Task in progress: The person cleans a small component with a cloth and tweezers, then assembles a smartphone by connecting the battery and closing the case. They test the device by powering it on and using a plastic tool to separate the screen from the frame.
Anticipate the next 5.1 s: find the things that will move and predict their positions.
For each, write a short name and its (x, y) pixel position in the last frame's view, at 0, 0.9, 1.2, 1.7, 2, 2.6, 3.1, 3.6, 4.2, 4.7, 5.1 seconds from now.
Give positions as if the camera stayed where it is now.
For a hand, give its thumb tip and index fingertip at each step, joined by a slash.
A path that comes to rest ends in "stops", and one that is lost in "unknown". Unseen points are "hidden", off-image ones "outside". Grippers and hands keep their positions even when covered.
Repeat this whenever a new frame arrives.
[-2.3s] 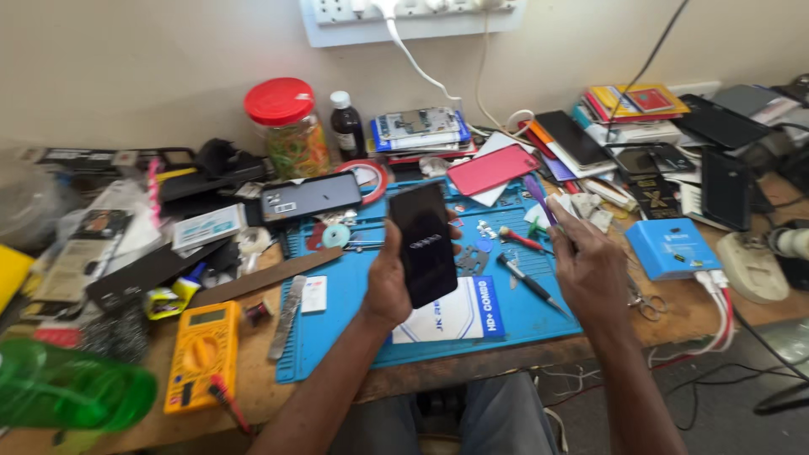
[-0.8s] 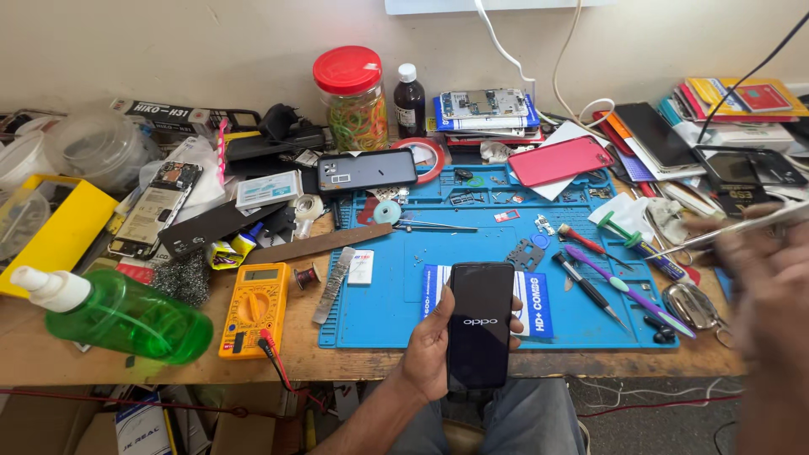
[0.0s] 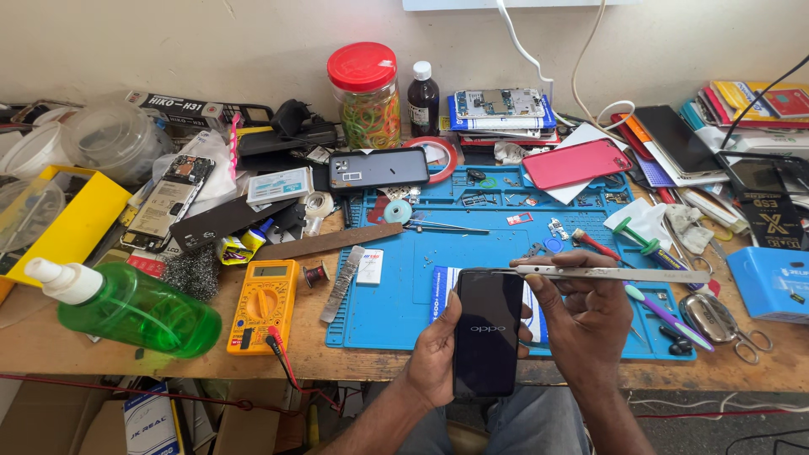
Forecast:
long silver metal blade tool: (607, 273) (602, 275) (589, 267) (590, 272) (589, 272) (585, 271) (587, 273) (585, 272) (585, 275) (578, 272) (585, 278)

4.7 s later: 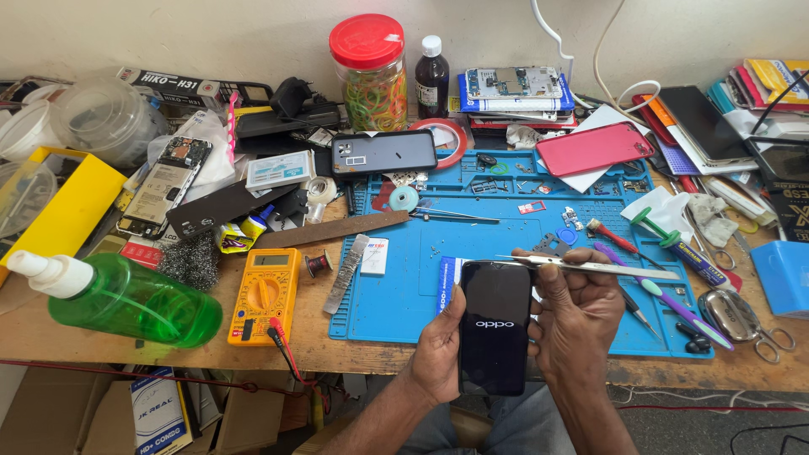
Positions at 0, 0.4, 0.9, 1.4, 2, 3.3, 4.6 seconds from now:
black Oppo smartphone: (494, 327) (494, 326) (494, 326) (519, 379) (485, 279) (471, 281) (484, 276)
purple toothbrush: (669, 301) (669, 301) (669, 301) (669, 301) (669, 301) (669, 283) (673, 309)
long silver metal blade tool: (592, 267) (600, 274) (601, 275) (689, 295) (712, 312) stops
left hand: (451, 286)/(516, 286) (451, 286)/(513, 286) (451, 286)/(516, 285) (472, 405)/(543, 344) (446, 236)/(519, 241) (437, 240)/(503, 246) (449, 236)/(514, 233)
right hand: (550, 266)/(561, 258) (550, 266)/(566, 258) (549, 269)/(567, 260) (651, 284)/(660, 275) (647, 283)/(677, 297) (616, 259)/(620, 239) (584, 239)/(569, 213)

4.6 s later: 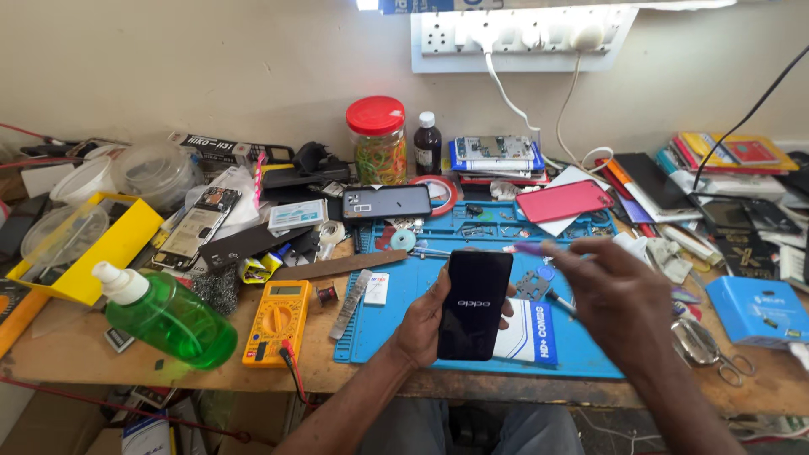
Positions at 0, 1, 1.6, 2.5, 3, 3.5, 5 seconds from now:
purple toothbrush: (569, 258) (534, 266) (578, 278) (621, 290) (529, 270) (527, 265) (532, 263)
left hand: (442, 267)/(500, 266) (443, 270)/(499, 267) (444, 267)/(503, 265) (443, 270)/(506, 269) (441, 270)/(501, 277) (449, 267)/(506, 281) (444, 267)/(505, 271)
right hand: (559, 270)/(543, 246) (526, 280)/(503, 258) (564, 287)/(557, 266) (604, 286)/(603, 259) (530, 283)/(500, 257) (530, 280)/(504, 257) (531, 271)/(505, 253)

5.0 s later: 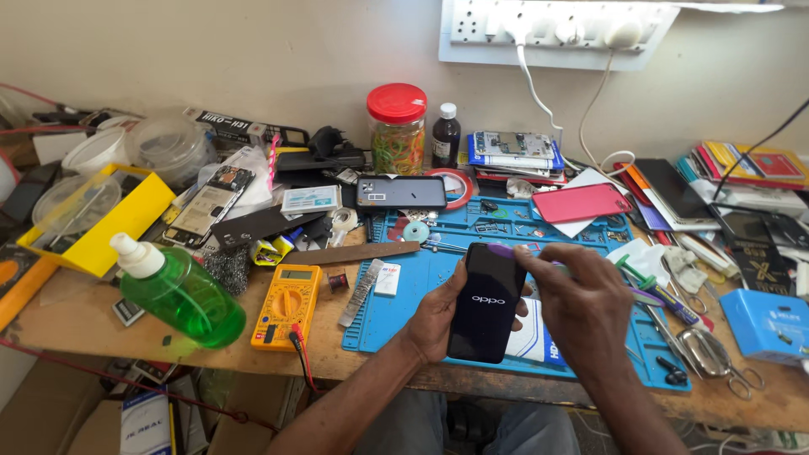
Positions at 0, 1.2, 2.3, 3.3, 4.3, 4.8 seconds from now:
black Oppo smartphone: (485, 302) (468, 334) (501, 254) (495, 270) (481, 242) (494, 263)
purple toothbrush: (547, 263) (490, 301) (645, 308) stops
left hand: (456, 261)/(516, 270) (436, 325)/(458, 284) (471, 210)/(532, 223) (464, 228)/(522, 242) (449, 207)/(503, 214) (469, 226)/(511, 229)
right hand: (543, 271)/(519, 251) (479, 326)/(465, 283) (566, 206)/(547, 193) (535, 217)/(516, 229) (567, 189)/(537, 187) (492, 222)/(570, 153)

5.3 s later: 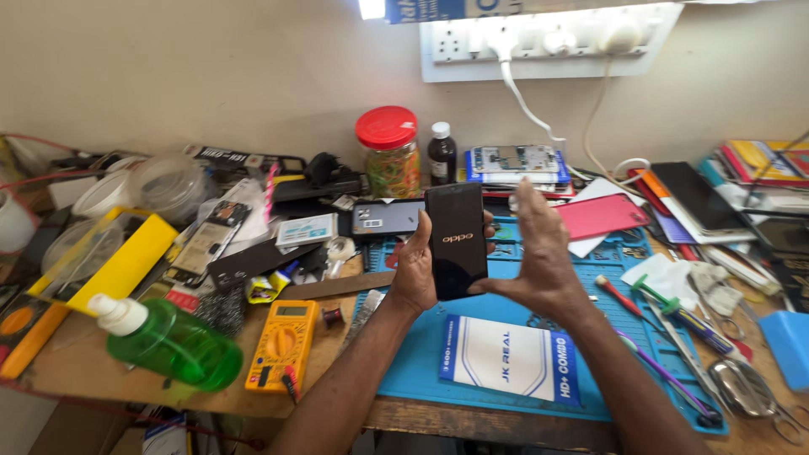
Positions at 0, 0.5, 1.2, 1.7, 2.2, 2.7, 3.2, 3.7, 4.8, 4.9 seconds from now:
black Oppo smartphone: (458, 241) (466, 246) (466, 247) (415, 237) (497, 270) (504, 289) (492, 267) (476, 244) (479, 248) (481, 249)
left hand: (417, 211)/(475, 207) (428, 215)/(488, 215) (427, 217)/(488, 223) (404, 201)/(415, 183) (470, 244)/(512, 252) (467, 246)/(531, 255) (453, 231)/(516, 234) (434, 214)/(496, 217) (438, 218)/(498, 220) (441, 221)/(499, 220)
right hand: (476, 294)/(525, 185) (481, 252)/(557, 174) (480, 241)/(573, 178) (491, 200)/(488, 197) (585, 216)/(564, 211) (546, 229)/(526, 234) (541, 243)/(529, 200) (486, 281)/(508, 207) (490, 275)/(513, 208) (490, 272)/(516, 207)

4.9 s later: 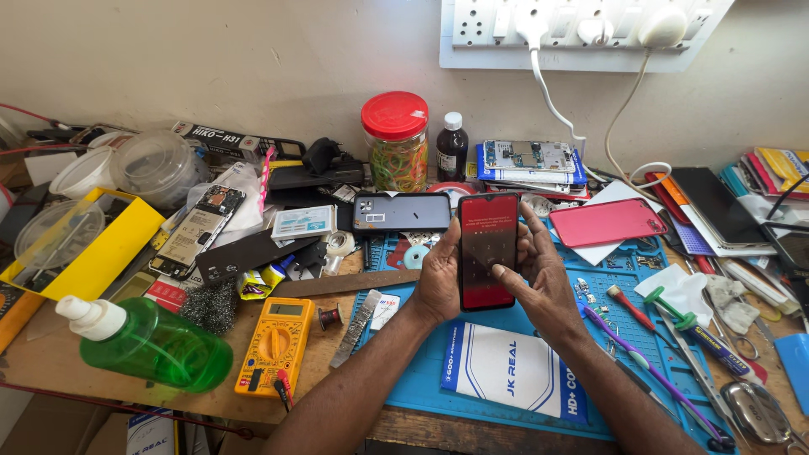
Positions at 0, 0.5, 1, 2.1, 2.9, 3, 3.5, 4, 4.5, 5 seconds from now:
black Oppo smartphone: (488, 252) (502, 263) (485, 247) (473, 240) (468, 234) (466, 233) (469, 235) stops
left hand: (448, 220)/(508, 222) (465, 231)/(506, 218) (443, 214)/(507, 215) (433, 206)/(497, 208) (425, 202)/(489, 199) (422, 202)/(485, 197) (429, 203)/(489, 201) (435, 196)/(497, 197) stops
right hand: (496, 275)/(527, 208) (495, 263)/(539, 207) (497, 276)/(528, 204) (537, 244)/(521, 214) (505, 273)/(487, 269) (499, 282)/(486, 275) (483, 297)/(481, 279) (487, 290)/(488, 278) (490, 296)/(487, 276) (488, 277)/(488, 279)

